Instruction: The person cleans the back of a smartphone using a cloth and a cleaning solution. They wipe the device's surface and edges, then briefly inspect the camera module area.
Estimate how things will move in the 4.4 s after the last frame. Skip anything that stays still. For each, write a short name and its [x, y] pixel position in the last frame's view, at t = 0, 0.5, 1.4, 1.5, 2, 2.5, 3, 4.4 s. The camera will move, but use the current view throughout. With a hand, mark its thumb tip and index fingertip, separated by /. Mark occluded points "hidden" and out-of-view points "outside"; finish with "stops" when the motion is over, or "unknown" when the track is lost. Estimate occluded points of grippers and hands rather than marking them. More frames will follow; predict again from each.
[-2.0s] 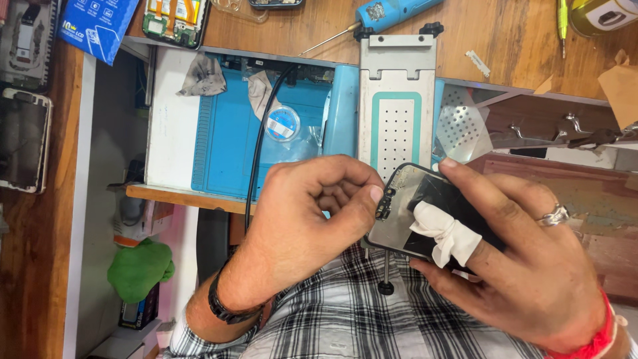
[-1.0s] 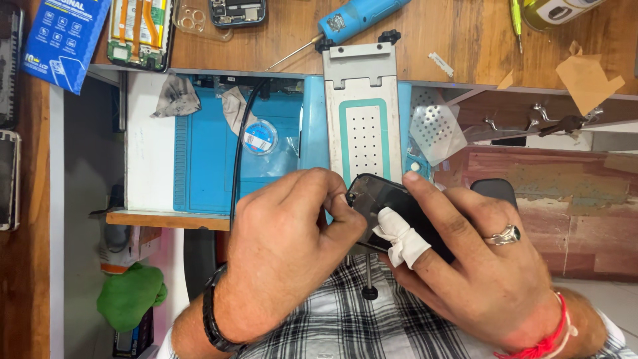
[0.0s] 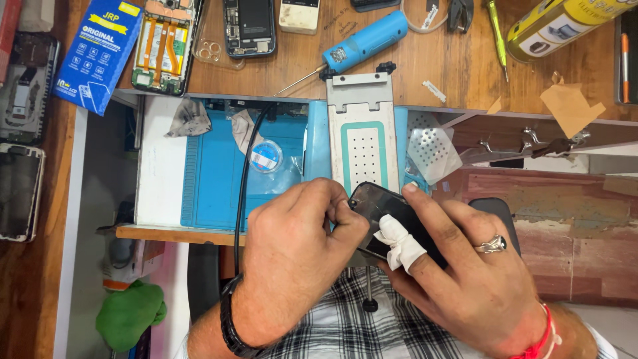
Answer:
small white cleaning cloth: [399, 242] [400, 244] [407, 251] stops
left hand: [347, 205]/[335, 204] [346, 205]/[334, 206] [351, 221]/[339, 214] [351, 220]/[340, 214] [347, 218]/[345, 208] [338, 221]/[338, 204] [339, 215]/[336, 205] [337, 221]/[335, 210]
right hand: [392, 261]/[395, 226] [391, 262]/[397, 229] [392, 267]/[412, 244] [393, 266]/[412, 243] [403, 266]/[407, 233] [408, 272]/[426, 247] [410, 283]/[425, 251] [403, 283]/[429, 261]

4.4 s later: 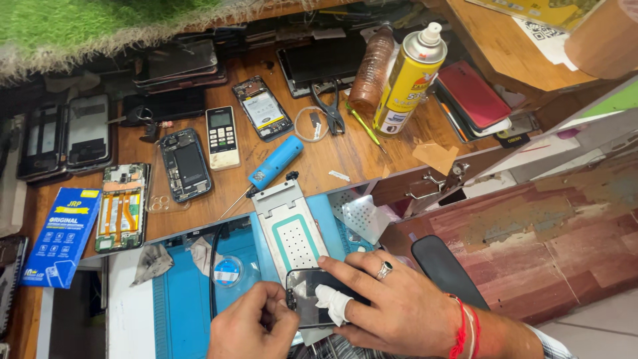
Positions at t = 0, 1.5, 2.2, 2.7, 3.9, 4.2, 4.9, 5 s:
black smartphone screen panel: [332, 296] [347, 275] [348, 270] [348, 247] [286, 241] [293, 242] stops
small white cleaning cloth: [333, 303] [339, 280] [343, 275] [343, 248] [278, 244] [315, 293] [324, 354] [327, 340]
left hand: [286, 303]/[281, 294] [257, 293]/[261, 290] [236, 300]/[223, 296] [215, 310]/[196, 306] [177, 320]/[155, 343] outside outside/[289, 351] outside/[286, 351]
right hand: [340, 333]/[349, 304] [328, 310]/[321, 269] [330, 308]/[322, 266] [332, 286]/[317, 239] [289, 279]/[268, 245] [310, 313]/[311, 292] [373, 353]/[362, 335] [382, 344]/[370, 322]

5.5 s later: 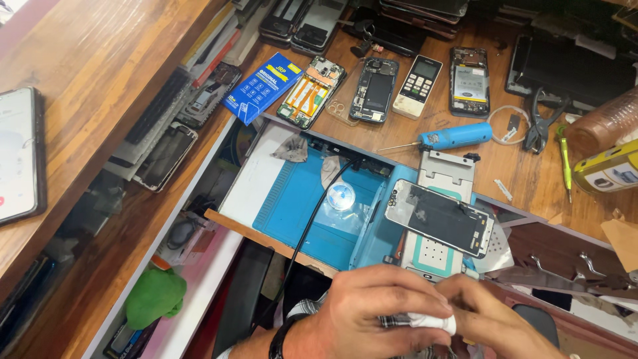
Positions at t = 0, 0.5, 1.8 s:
small white cleaning cloth: [433, 322] [441, 317] [464, 289]
left hand: [441, 342]/[440, 312] [434, 320]/[433, 307] [417, 320]/[401, 322]
right hand: [455, 345]/[432, 319] [429, 345]/[430, 315] [469, 313]/[467, 295]

